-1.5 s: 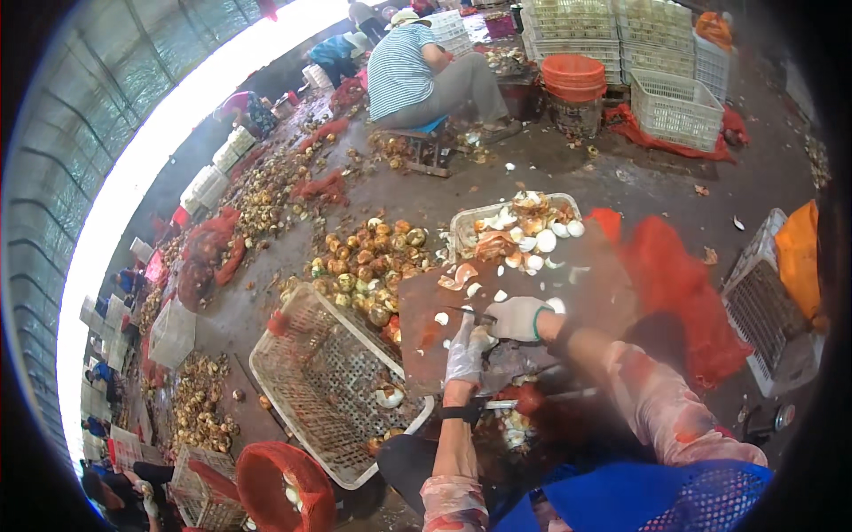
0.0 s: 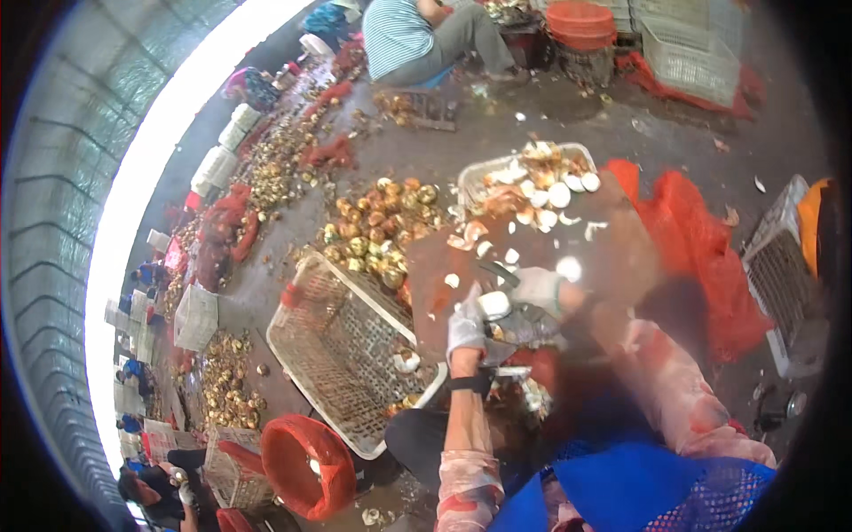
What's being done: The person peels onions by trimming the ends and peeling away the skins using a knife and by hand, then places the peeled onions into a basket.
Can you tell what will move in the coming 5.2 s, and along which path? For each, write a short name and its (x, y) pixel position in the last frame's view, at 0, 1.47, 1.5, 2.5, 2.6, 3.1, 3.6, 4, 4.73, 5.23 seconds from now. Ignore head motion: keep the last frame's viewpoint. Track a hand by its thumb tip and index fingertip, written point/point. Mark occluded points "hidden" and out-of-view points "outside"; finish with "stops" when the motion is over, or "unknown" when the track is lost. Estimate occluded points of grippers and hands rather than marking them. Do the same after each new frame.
white onion: (494, 305) (488, 292) (484, 294) (460, 312) (466, 313) (488, 304) (484, 300) (415, 301) hidden hidden
large piece of onion peel: hidden hidden hidden hidden hidden hidden hidden (490, 299) (504, 289) (507, 301)
left hand: (479, 292)/(479, 282) (501, 282)/(472, 265) (500, 282)/(472, 265) (455, 307)/(448, 285) (457, 307)/(453, 289) (485, 295)/(489, 289) (486, 293)/(479, 286) (382, 295)/(413, 277) (296, 410)/(301, 396) (397, 392)/(395, 389)
right hand: (516, 293)/(510, 284) (503, 284)/(509, 266) (505, 284)/(511, 266) (500, 290)/(503, 276) (495, 296)/(500, 278) (500, 296)/(502, 285) (487, 292)/(502, 272) (501, 287)/(504, 274) (495, 285)/(507, 271) (515, 289)/(519, 274)

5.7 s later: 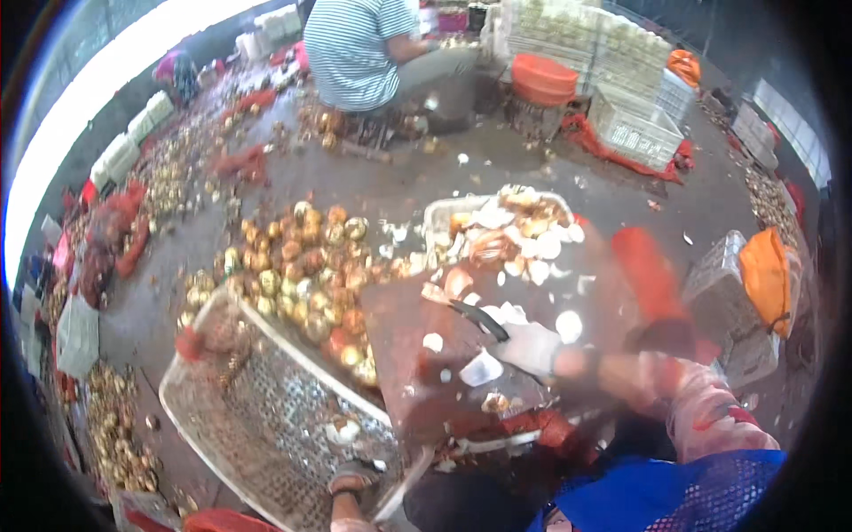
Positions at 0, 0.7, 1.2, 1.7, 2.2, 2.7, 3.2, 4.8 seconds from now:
dark-bladed knife: (481, 321) (497, 338) (497, 344) (498, 332) (499, 351) (485, 346) (496, 353) (494, 338)
yellowish onion: hidden hidden hidden (284, 421) (446, 359) (450, 355) (468, 353) (468, 349)
large piece of onion peel: (481, 368) (473, 258) stops
left hand: (368, 470)/(363, 459) (381, 453)/(376, 449) (378, 441)/(375, 439) (287, 399)/(287, 399) (459, 340)/(449, 335) (430, 322)/(433, 317) (445, 318)/(451, 317) (465, 329)/(460, 324)
right hand: (488, 340)/(491, 324) (516, 368)/(501, 356) (522, 373)/(512, 358) (507, 356)/(509, 354) (503, 365)/(508, 357) (506, 373)/(496, 364) (509, 377)/(503, 359) (520, 368)/(513, 359)

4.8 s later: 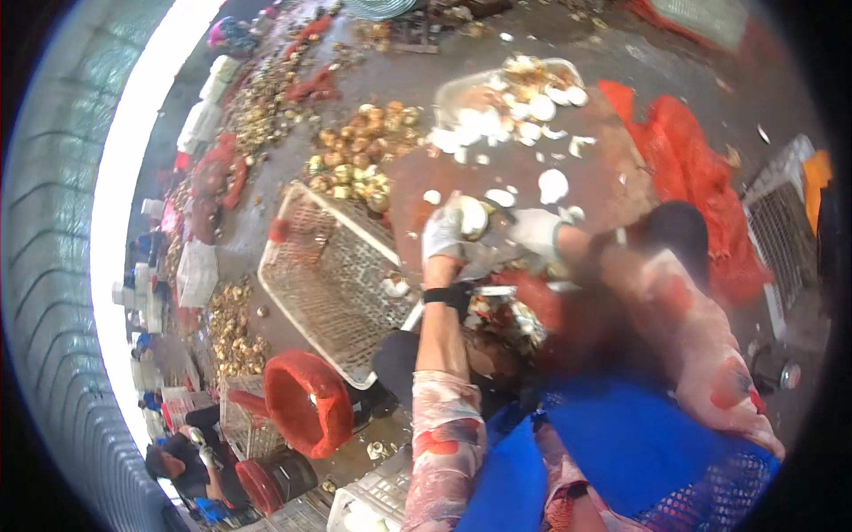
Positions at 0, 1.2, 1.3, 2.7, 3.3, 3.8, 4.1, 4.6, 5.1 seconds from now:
dark-bladed knife: (499, 210) (506, 243) (499, 247) (496, 232) (497, 216) (515, 194) (502, 199) (511, 192) hidden
yellowish onion: (469, 217) (476, 234) (469, 236) (485, 236) (493, 222) (483, 234) (479, 234) (492, 235) (489, 235)
left hand: (465, 200)/(469, 197) (465, 216)/(467, 203) (466, 217)/(466, 204) (465, 222)/(476, 224) (473, 196)/(482, 206) (464, 216)/(469, 213) (470, 225)/(463, 217) (481, 215)/(480, 205) (479, 219)/(462, 204)
right hand: (522, 239)/(520, 231) (525, 260)/(525, 257) (523, 262)/(524, 258) (504, 261)/(516, 255) (523, 241)/(515, 215) (522, 218)/(522, 198) (508, 225)/(504, 203) (500, 217)/(506, 209) (504, 208)/(515, 208)

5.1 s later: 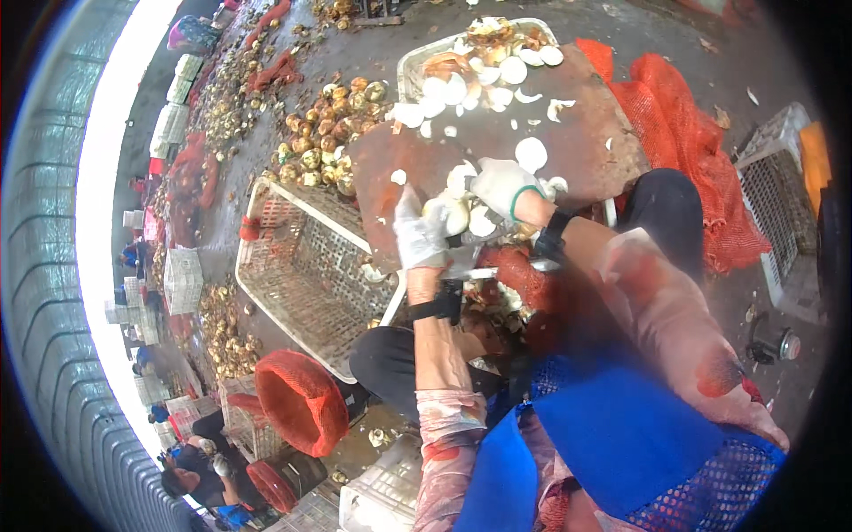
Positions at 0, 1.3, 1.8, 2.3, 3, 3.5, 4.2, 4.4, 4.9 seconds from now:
dark-bladed knife: hidden (437, 220) (457, 220) hidden hidden hidden (434, 190) (436, 189) hidden
yellowish onion: (450, 215) (434, 215) (427, 224) (418, 221) (421, 211) (426, 207) (427, 219) (430, 218) (430, 210)
left hand: (435, 200)/(415, 185) (416, 198)/(419, 193) (398, 206)/(409, 204) (410, 207)/(406, 202) (394, 190)/(419, 190) (399, 177)/(416, 181) (411, 200)/(408, 188) (418, 202)/(414, 189) (409, 201)/(412, 188)
right hand: (463, 183)/(475, 181) (470, 236)/(473, 232) (468, 213)/(475, 210) (445, 225)/(455, 216) (464, 242)/(454, 219) (460, 208)/(465, 202) (448, 212)/(453, 199) (449, 211)/(456, 202) (439, 193)/(443, 184)

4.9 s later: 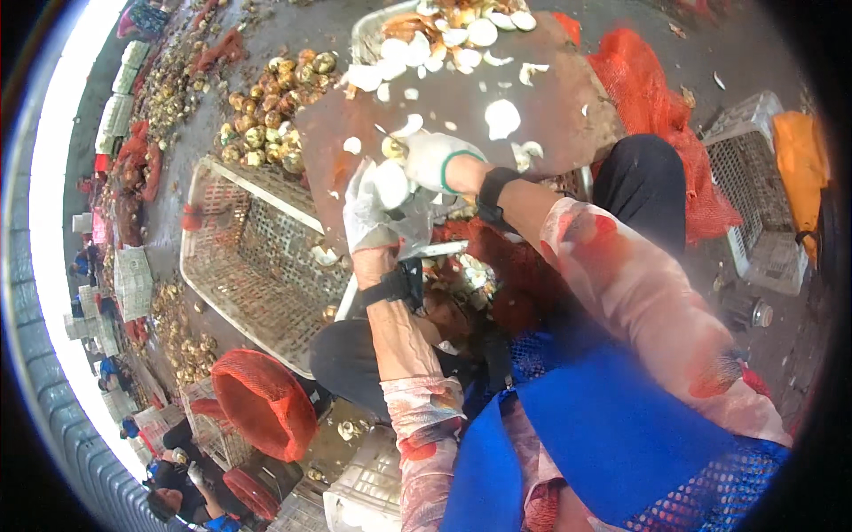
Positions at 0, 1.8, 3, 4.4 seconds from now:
dark-bladed knife: hidden (363, 82) (366, 98) (400, 39)
yellowish onion: (389, 184) (352, 120) (365, 134) (190, 257)
left hand: (367, 174)/(368, 161) (321, 110)/(335, 83) (291, 108)/(349, 77) (150, 282)/(165, 245)
right hand: (400, 164)/(403, 155) (370, 138)/(379, 97) (383, 144)/(381, 97) (407, 63)/(409, 69)

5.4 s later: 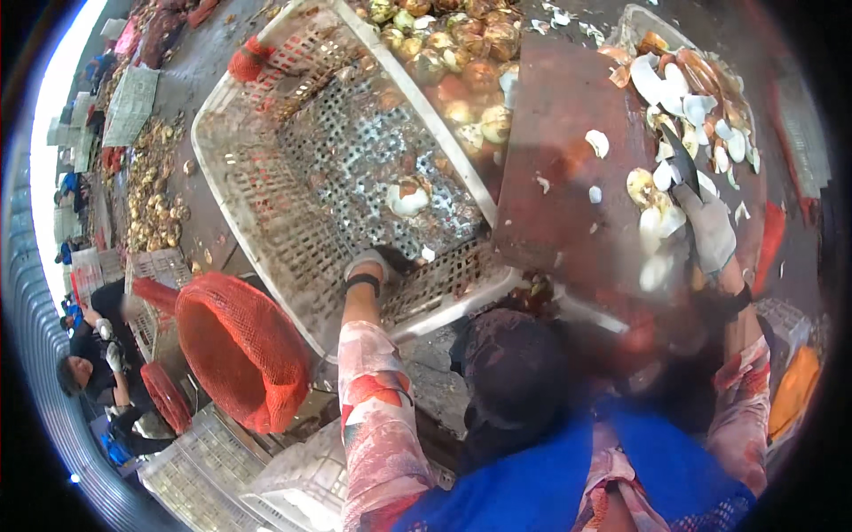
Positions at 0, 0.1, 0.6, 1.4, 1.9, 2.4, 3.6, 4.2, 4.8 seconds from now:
dark-bladed knife: (680, 160) (680, 162) (674, 156) (644, 194) (635, 205) (625, 216) hidden (622, 229) (608, 258)
brown-skinned onion: hidden hidden (556, 173) (689, 258) (691, 255) (668, 248) (669, 242) (677, 282) (681, 292)
left hand: (386, 263)/(375, 261) (397, 261)/(385, 254) (477, 129)/(459, 109) (617, 220)/(615, 163) (616, 171)/(610, 148) (594, 155)/(588, 162) (595, 133)/(591, 168) (610, 204)/(600, 172) (607, 206)/(605, 181)
right hand: (681, 186)/(674, 184) (682, 191)/(676, 186) (674, 176)/(660, 178) (645, 216)/(634, 209) (626, 244)/(618, 236) (625, 255)/(613, 245) (623, 236)/(614, 227) (621, 257)/(614, 246) (608, 289)/(606, 275)

